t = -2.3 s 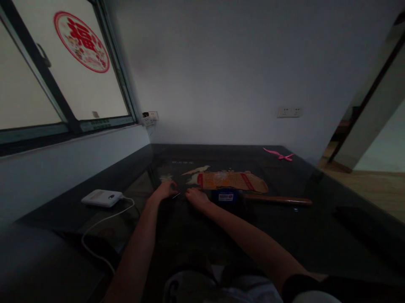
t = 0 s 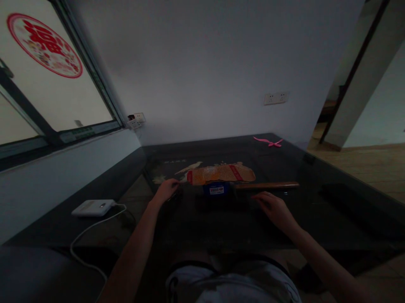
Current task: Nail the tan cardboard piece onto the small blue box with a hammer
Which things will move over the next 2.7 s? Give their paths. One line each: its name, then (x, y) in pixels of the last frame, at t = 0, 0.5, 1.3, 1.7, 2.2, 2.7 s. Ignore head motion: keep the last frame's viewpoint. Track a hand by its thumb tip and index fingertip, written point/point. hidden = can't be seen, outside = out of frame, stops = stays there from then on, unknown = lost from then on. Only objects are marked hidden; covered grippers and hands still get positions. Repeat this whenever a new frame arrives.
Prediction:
left hand: (178, 186)/(181, 185) (183, 186)/(183, 186) (174, 192)/(174, 192) (169, 193)/(174, 192) (168, 193)/(174, 192) (174, 190)/(178, 189)

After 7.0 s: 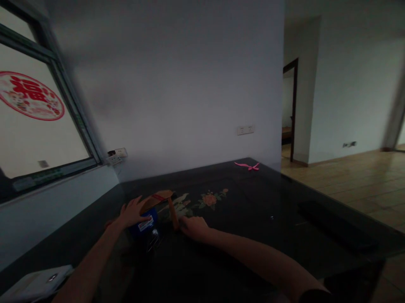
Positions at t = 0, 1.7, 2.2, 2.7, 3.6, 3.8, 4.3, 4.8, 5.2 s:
right hand: (187, 226)/(187, 218) (199, 201)/(193, 199) (199, 199)/(191, 199) (196, 202)/(189, 206) (196, 203)/(191, 208) stops

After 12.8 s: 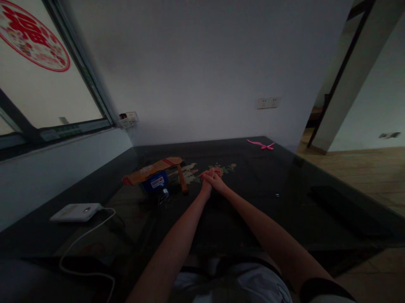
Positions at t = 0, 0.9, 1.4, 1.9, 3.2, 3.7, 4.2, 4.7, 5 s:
wooden-handled hammer: (182, 178) (182, 178) (182, 178) (182, 178) (182, 178) (182, 178) (178, 178) (173, 175) (179, 175)
right hand: (203, 175)/(200, 178) (204, 176)/(199, 176) (203, 175)/(199, 167) (205, 172)/(203, 164) (200, 183)/(198, 184) (200, 185)/(198, 186) (187, 180)/(189, 178) (180, 183)/(180, 176) (190, 183)/(187, 178)

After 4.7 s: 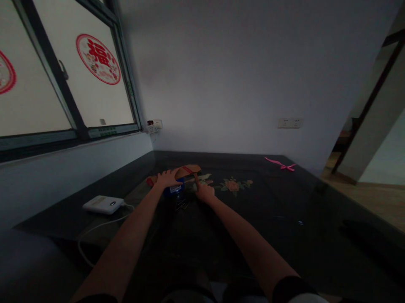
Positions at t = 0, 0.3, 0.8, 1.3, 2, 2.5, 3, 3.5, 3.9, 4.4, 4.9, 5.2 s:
tan cardboard piece with red stripes: (175, 173) (174, 173) (175, 174) (196, 174) (235, 186) stops
small blue box: (174, 189) (175, 188) (175, 188) (194, 188) (228, 201) stops
wooden-handled hammer: (197, 183) (204, 184) (236, 195) (271, 201) (278, 204) (276, 203) stops
bunch of metal nails: (180, 204) (180, 204) (180, 204) (180, 204) (180, 204) (185, 209) (182, 208) (195, 216) (212, 222) (236, 224) (232, 220) (232, 221)
left hand: (183, 183)/(178, 169) (183, 184)/(178, 169) (183, 184)/(178, 169) (203, 186)/(200, 169) (241, 205)/(238, 177) (199, 211)/(201, 206) (191, 211)/(195, 202) (199, 225)/(209, 215) (213, 236)/(227, 228) (237, 239)/(253, 233) (232, 219)/(239, 217) (228, 223)/(230, 222)
right hand: (197, 192)/(197, 185) (206, 194)/(204, 188) (242, 207)/(237, 199) (274, 218)/(268, 208) stops

